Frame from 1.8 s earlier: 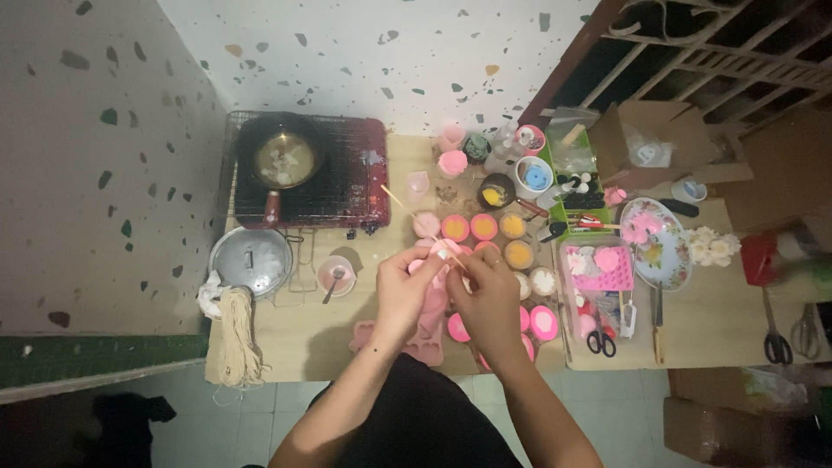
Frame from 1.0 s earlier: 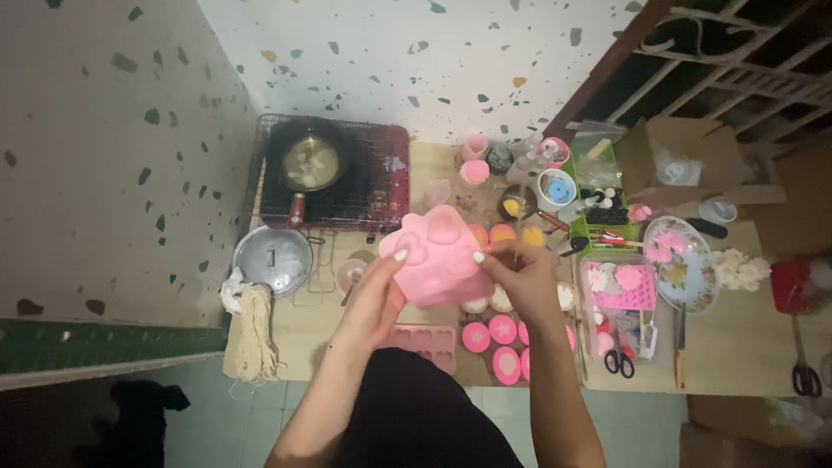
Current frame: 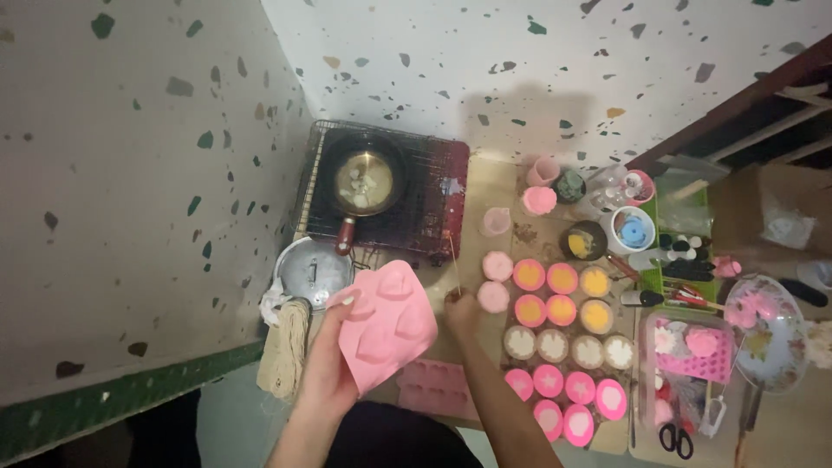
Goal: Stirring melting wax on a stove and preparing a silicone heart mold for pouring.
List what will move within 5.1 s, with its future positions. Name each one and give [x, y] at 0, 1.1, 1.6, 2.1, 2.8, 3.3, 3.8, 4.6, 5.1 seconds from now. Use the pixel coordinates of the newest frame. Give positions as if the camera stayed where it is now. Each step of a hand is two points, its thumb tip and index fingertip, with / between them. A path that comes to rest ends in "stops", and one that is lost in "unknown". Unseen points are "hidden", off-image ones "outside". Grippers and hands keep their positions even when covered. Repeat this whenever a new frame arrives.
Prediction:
pink silicone heart mold: [385, 322] [483, 334] [493, 359] [500, 360] [501, 367] [499, 365] [503, 363] [504, 355] [518, 352]
thin wooden skewer: [455, 263] hidden [527, 328] [538, 319] [537, 320] [521, 317] [521, 325] [499, 332] [605, 362]
left hand: [346, 302]/[363, 286] [468, 325]/[475, 316] [488, 335]/[494, 329] [493, 336]/[499, 328] [499, 341]/[506, 335] [496, 340]/[502, 342] [503, 343]/[510, 340] [503, 341]/[508, 342] [497, 336]/[503, 332]
right hand: [451, 292]/[453, 292] [516, 369]/[523, 357] [517, 371]/[556, 353] [524, 365]/[568, 352] [521, 368]/[563, 360] [517, 365]/[555, 359] [519, 368]/[554, 357] [511, 365]/[544, 366] [578, 366]/[595, 356]

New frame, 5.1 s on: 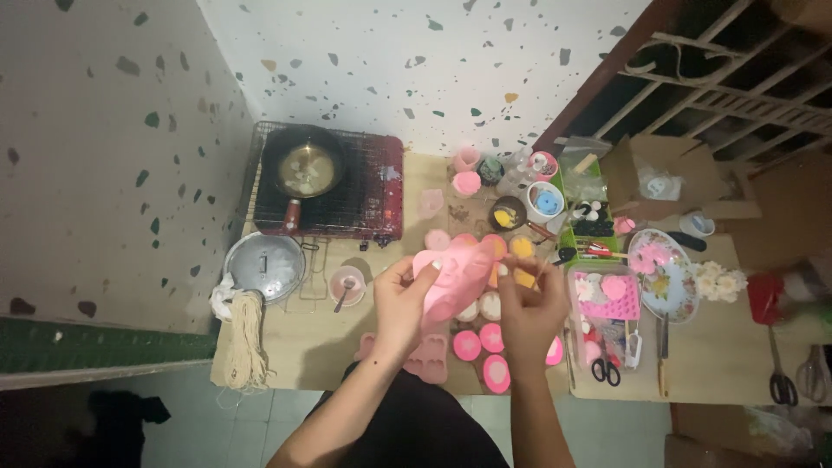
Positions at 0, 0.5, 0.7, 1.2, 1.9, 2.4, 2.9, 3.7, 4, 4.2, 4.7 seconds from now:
pink silicone heart mold: [454, 278] [452, 280] [450, 284] [389, 264] [323, 264] [330, 267] [340, 267] [336, 258] [300, 276] [274, 274] [285, 270]
thin wooden skewer: [517, 265] [514, 260] [514, 256] [483, 195] [413, 255] [413, 257] [429, 245] [441, 252] hidden hidden hidden
left hand: [434, 267]/[439, 265] [443, 271]/[440, 263] [435, 269]/[438, 257] [370, 258]/[380, 252] [325, 265]/[320, 255] [342, 270]/[327, 252] [354, 271]/[334, 243] [348, 265]/[330, 251] [310, 275]/[293, 263] [280, 274]/[259, 256] [290, 272]/[273, 254]
right hand: [498, 273]/[510, 263] [479, 276]/[479, 267] [478, 272]/[477, 265] [452, 237]/[447, 238] [409, 279]/[415, 279] [410, 278]/[416, 280] [414, 275]/[412, 273] [431, 278]/[432, 271] [445, 310]/[446, 305] [466, 316]/[470, 312] [426, 312]/[428, 297]

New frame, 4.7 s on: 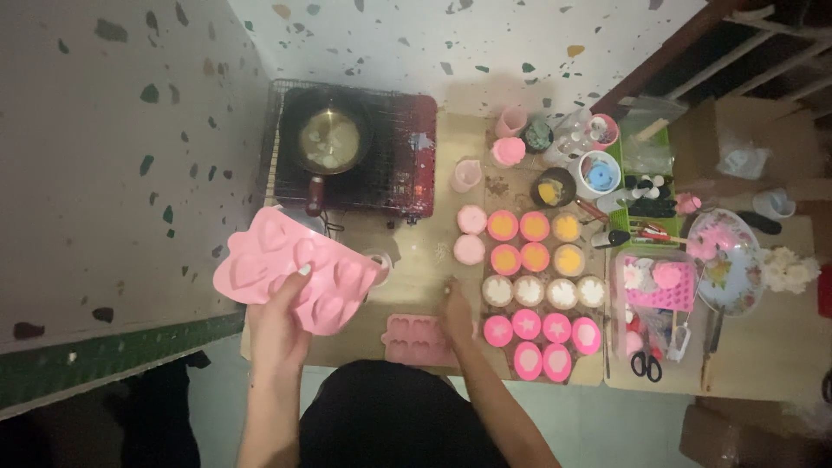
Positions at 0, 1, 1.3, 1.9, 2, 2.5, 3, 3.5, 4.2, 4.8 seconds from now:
pink silicone heart mold: [298, 270] [410, 280] [431, 291] [434, 294] [436, 295] [449, 292] stops
thin wooden skewer: hidden [473, 279] [489, 269] [492, 290] [634, 336] [599, 366] [572, 362] [567, 356] [553, 372] [564, 404]
left hand: [304, 276]/[285, 250] [434, 297]/[420, 259] [454, 307]/[443, 266] [467, 314]/[453, 277] [460, 309]/[448, 273] [470, 307]/[456, 279] [477, 307]/[467, 280] stops
right hand: [450, 292]/[453, 276] [481, 318]/[477, 300] [491, 311]/[520, 286] [503, 315]/[519, 302] [572, 324]/[551, 310] [585, 349]/[550, 352] [544, 340]/[552, 340] [540, 335]/[547, 337] [522, 342]/[529, 344] [512, 342]/[516, 343]

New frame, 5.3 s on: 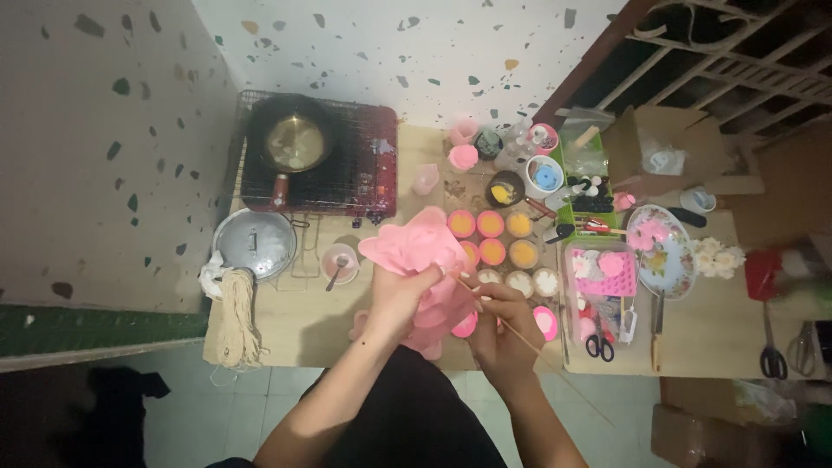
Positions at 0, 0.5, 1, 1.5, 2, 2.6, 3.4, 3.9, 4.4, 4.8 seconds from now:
pink silicone heart mold: [422, 270] [435, 270] [445, 273] [463, 287] [458, 243] [464, 240] [468, 246] [468, 249] [461, 250] [459, 251]
thin wooden skewer: [533, 348] [622, 354] [558, 304] [682, 311] [541, 246] [520, 226] [592, 338] [587, 343] [576, 350] [569, 351]
left hand: [439, 266]/[431, 243] [453, 279]/[442, 255] [471, 277]/[456, 257] [470, 292]/[454, 254] [470, 259]/[467, 239] [491, 265]/[484, 234] [484, 258]/[479, 232] [488, 264]/[479, 240] [480, 264]/[472, 240] [478, 264]/[470, 244]
right hand: [477, 302]/[485, 303] [529, 318]/[536, 315] [494, 291]/[502, 278] [571, 321]/[580, 316] [509, 274]/[551, 271] [507, 265]/[549, 256] [531, 291]/[549, 298] [524, 290]/[541, 297] [518, 290]/[533, 296] [512, 288]/[517, 286]

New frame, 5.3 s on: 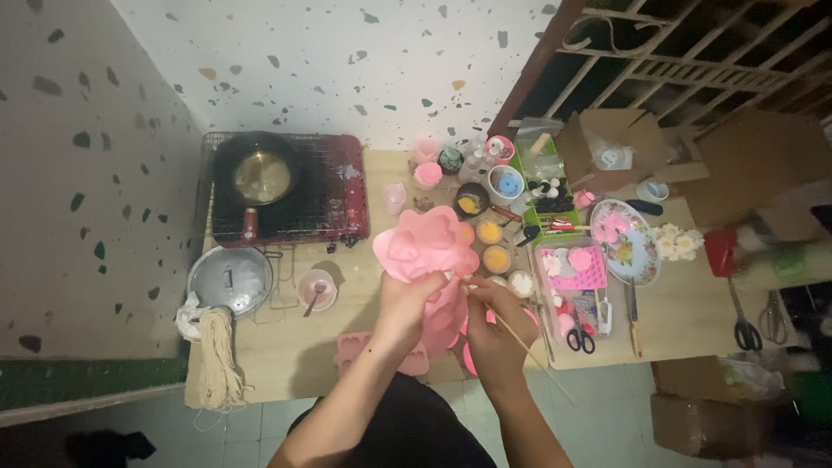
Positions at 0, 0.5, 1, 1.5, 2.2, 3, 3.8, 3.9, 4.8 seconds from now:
pink silicone heart mold: [428, 266] [429, 260] [429, 255] [423, 255] [421, 257] [416, 271] [409, 277] [409, 276] [416, 283]
thin wooden skewer: [520, 342] [488, 286] [460, 237] [451, 233] [435, 244] [469, 226] [429, 248] [427, 247] [476, 233]
left hand: [443, 274]/[437, 256] [438, 272]/[432, 257] [441, 272]/[434, 248] [432, 270]/[428, 244] [429, 272]/[425, 246] [403, 273]/[397, 234] [405, 288]/[407, 269] [407, 288]/[407, 265] [410, 299]/[410, 281]
right hand: [472, 293]/[473, 290] [504, 296]/[498, 283] [457, 266]/[464, 260] [451, 267]/[455, 262] [446, 275]/[447, 264] [455, 270]/[455, 267] [442, 279]/[449, 265] [439, 278]/[444, 265] [457, 266]/[456, 260]

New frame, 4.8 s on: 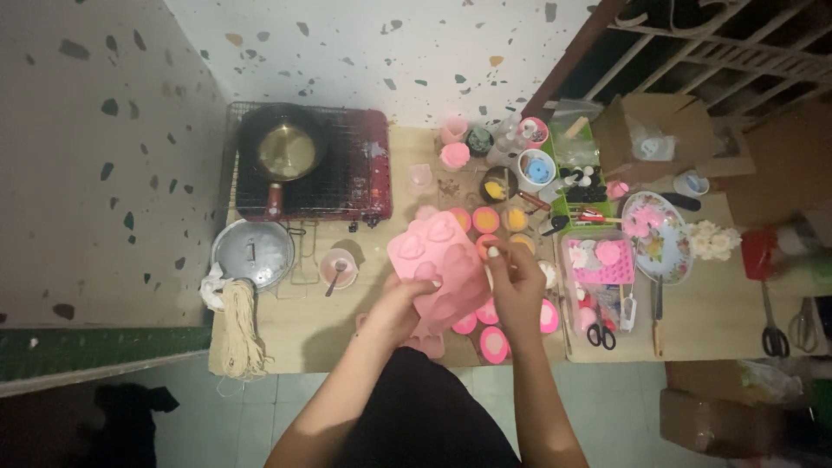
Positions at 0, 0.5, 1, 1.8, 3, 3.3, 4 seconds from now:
pink silicone heart mold: [439, 269] [436, 255] [321, 220] [333, 207] [433, 220] [438, 224] [437, 233]
thin wooden skewer: [507, 221] [499, 214] [451, 226] [406, 236] [474, 249] [448, 216] [434, 217]
left hand: [432, 285]/[432, 266] [421, 279]/[428, 261] [316, 243]/[321, 230] [335, 238]/[333, 223] [429, 242]/[430, 227] [432, 247]/[433, 231] [437, 251]/[439, 239]
right hand: [485, 255]/[483, 248] [475, 256]/[476, 254] [426, 260]/[428, 259] [404, 261]/[405, 259] [451, 250]/[480, 240] [448, 250]/[476, 242] [448, 251]/[469, 239]

